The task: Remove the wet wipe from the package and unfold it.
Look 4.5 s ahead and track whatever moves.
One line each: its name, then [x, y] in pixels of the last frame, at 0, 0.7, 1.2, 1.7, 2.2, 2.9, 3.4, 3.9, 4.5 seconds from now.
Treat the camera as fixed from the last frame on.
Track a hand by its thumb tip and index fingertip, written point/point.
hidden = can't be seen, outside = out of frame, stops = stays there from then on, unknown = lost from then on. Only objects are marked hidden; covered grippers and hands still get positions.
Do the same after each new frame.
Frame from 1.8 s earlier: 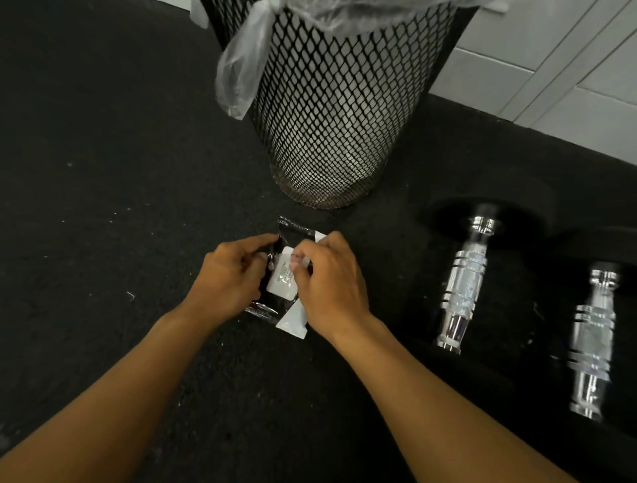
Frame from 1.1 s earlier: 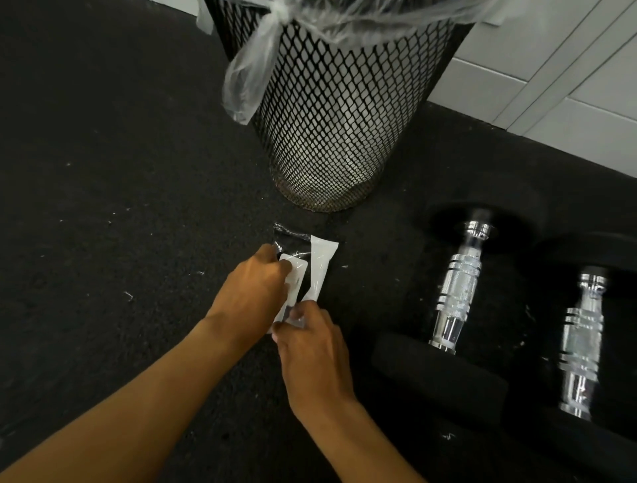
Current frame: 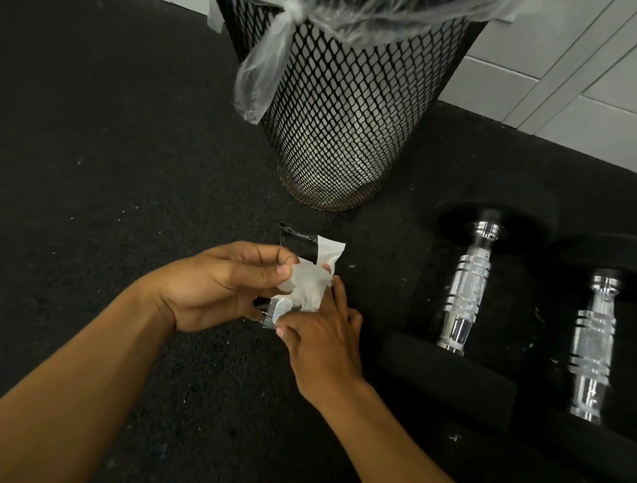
white wet wipe: [307, 283] [521, 191] hidden hidden hidden hidden hidden hidden hidden
black and white wipes package: [304, 267] [326, 324] stops
left hand: [294, 279]/[299, 285] [489, 107]/[493, 163] unknown
right hand: [279, 323]/[271, 315] [476, 162]/[509, 126] unknown

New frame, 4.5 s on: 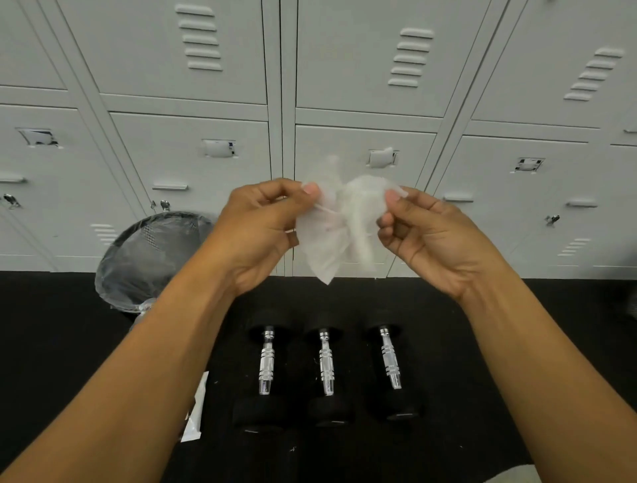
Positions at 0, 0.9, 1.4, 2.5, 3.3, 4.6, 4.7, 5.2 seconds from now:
white wet wipe: [344, 217] [305, 228] [306, 231] [350, 242] [345, 230] [342, 252] [353, 253] [340, 251]
left hand: [315, 189]/[316, 199] [301, 177]/[304, 185] [282, 178]/[284, 189] [305, 207]/[307, 208] [301, 228]/[318, 215] [299, 210]/[298, 185] [299, 210]/[300, 190] [309, 249]/[303, 208]
right hand: [389, 196]/[387, 191] [345, 206]/[367, 182] [333, 216]/[323, 223] [374, 200]/[356, 192] [384, 249]/[389, 231] [395, 244]/[381, 214] [396, 235]/[382, 218] [385, 246]/[383, 218]

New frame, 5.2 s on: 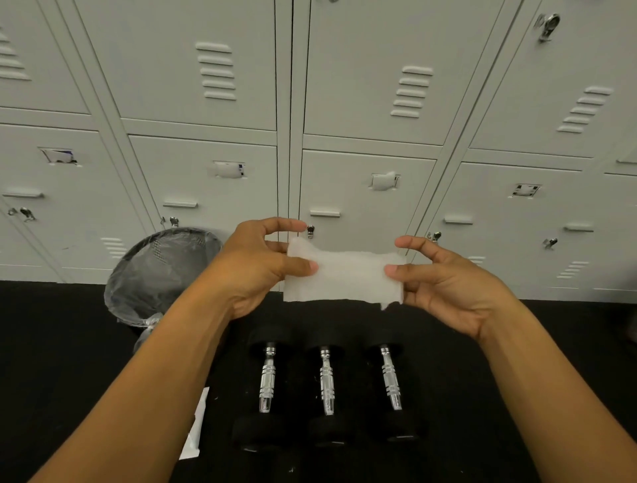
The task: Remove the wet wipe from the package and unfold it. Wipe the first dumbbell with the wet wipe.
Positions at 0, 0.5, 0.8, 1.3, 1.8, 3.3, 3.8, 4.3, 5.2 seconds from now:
white wet wipe: [344, 275] [349, 268] [347, 265] [334, 253] [322, 248] [314, 276] [294, 356] [262, 352] [261, 408]
left hand: [315, 273]/[310, 233] [313, 259]/[306, 238] [303, 250]/[303, 249] [293, 236]/[289, 241] [337, 229]/[324, 238] [315, 295]/[310, 299] [248, 444]/[246, 413] [250, 439]/[248, 408] [253, 435]/[251, 406]
right hand: [387, 272]/[385, 244] [386, 276]/[384, 258] [391, 265]/[388, 265] [369, 254]/[375, 250] [314, 240]/[307, 234] [320, 274]/[313, 271] [294, 352]/[295, 359] [271, 347]/[267, 343] [264, 416]/[273, 413]

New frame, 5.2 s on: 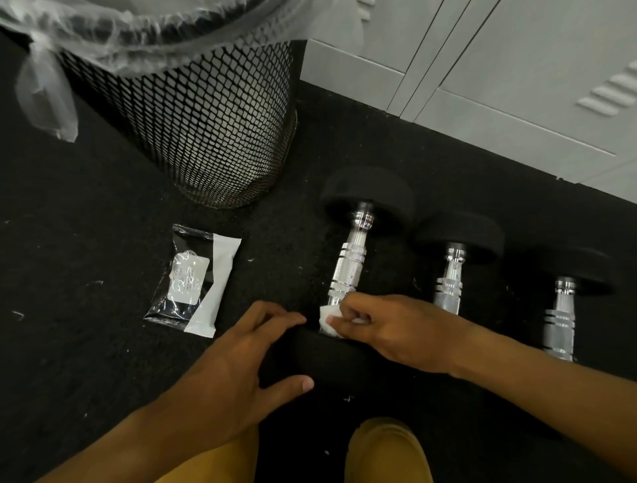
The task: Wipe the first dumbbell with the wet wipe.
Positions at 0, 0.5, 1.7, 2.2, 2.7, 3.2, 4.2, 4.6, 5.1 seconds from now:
white wet wipe: [330, 320] [329, 252] [329, 313] [329, 265] [350, 249] [332, 319] [338, 318] [358, 225] [339, 294]
right hand: [334, 339]/[351, 335] [346, 262]/[333, 253] [360, 331]/[338, 323] [332, 264]/[330, 259] [370, 270]/[361, 255] [339, 328]/[332, 333] [349, 333]/[338, 327] [369, 236]/[364, 225] [355, 321]/[344, 308]

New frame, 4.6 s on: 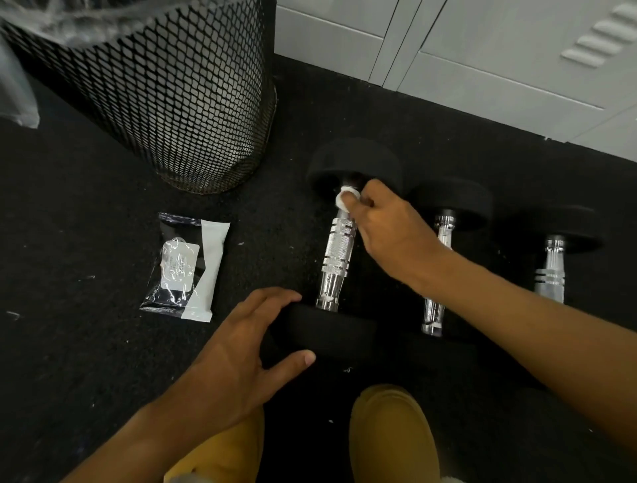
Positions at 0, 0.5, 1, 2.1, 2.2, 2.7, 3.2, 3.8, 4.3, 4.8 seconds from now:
white wet wipe: [345, 199] [330, 269] [322, 280] [345, 255] [353, 209] [337, 285] [326, 248] [339, 228] [335, 298] [370, 233]
left hand: [313, 359]/[306, 294] [320, 360]/[312, 296] [322, 360]/[313, 298] [327, 361]/[318, 299] [325, 360]/[316, 298] [327, 362]/[317, 299] [321, 361]/[314, 298] [326, 361]/[318, 298] [324, 360]/[315, 299] [318, 359]/[312, 296]
right hand: [356, 209]/[351, 199] [348, 294]/[337, 282] [335, 284]/[314, 283] [359, 268]/[344, 264] [360, 224]/[351, 216] [351, 292]/[325, 290] [331, 254]/[321, 257] [350, 243]/[343, 230] [341, 305]/[337, 312] [388, 228]/[372, 223]

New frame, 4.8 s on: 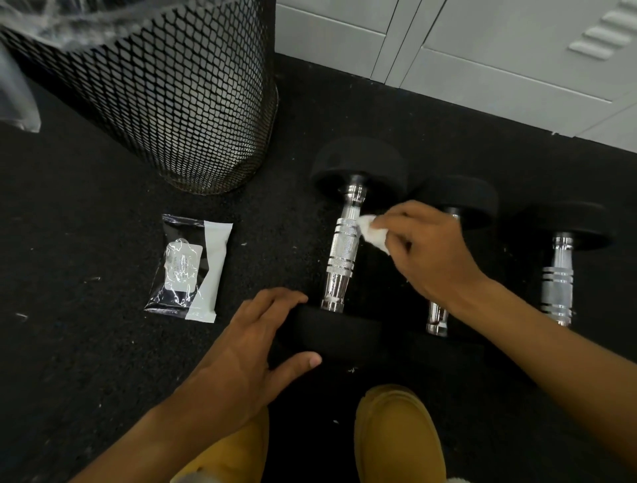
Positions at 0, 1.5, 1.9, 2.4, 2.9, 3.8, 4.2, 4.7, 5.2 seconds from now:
white wet wipe: [373, 232] [359, 289] [366, 240] [357, 293] [349, 207] [326, 273] [346, 214] [330, 289] [341, 220]
right hand: [391, 227]/[375, 222] [354, 288]/[367, 301] [364, 227]/[358, 237] [351, 291]/[350, 298] [350, 213]/[340, 208] [343, 282]/[332, 283] [367, 241]/[365, 229] [352, 304]/[336, 300] [351, 234]/[340, 227]

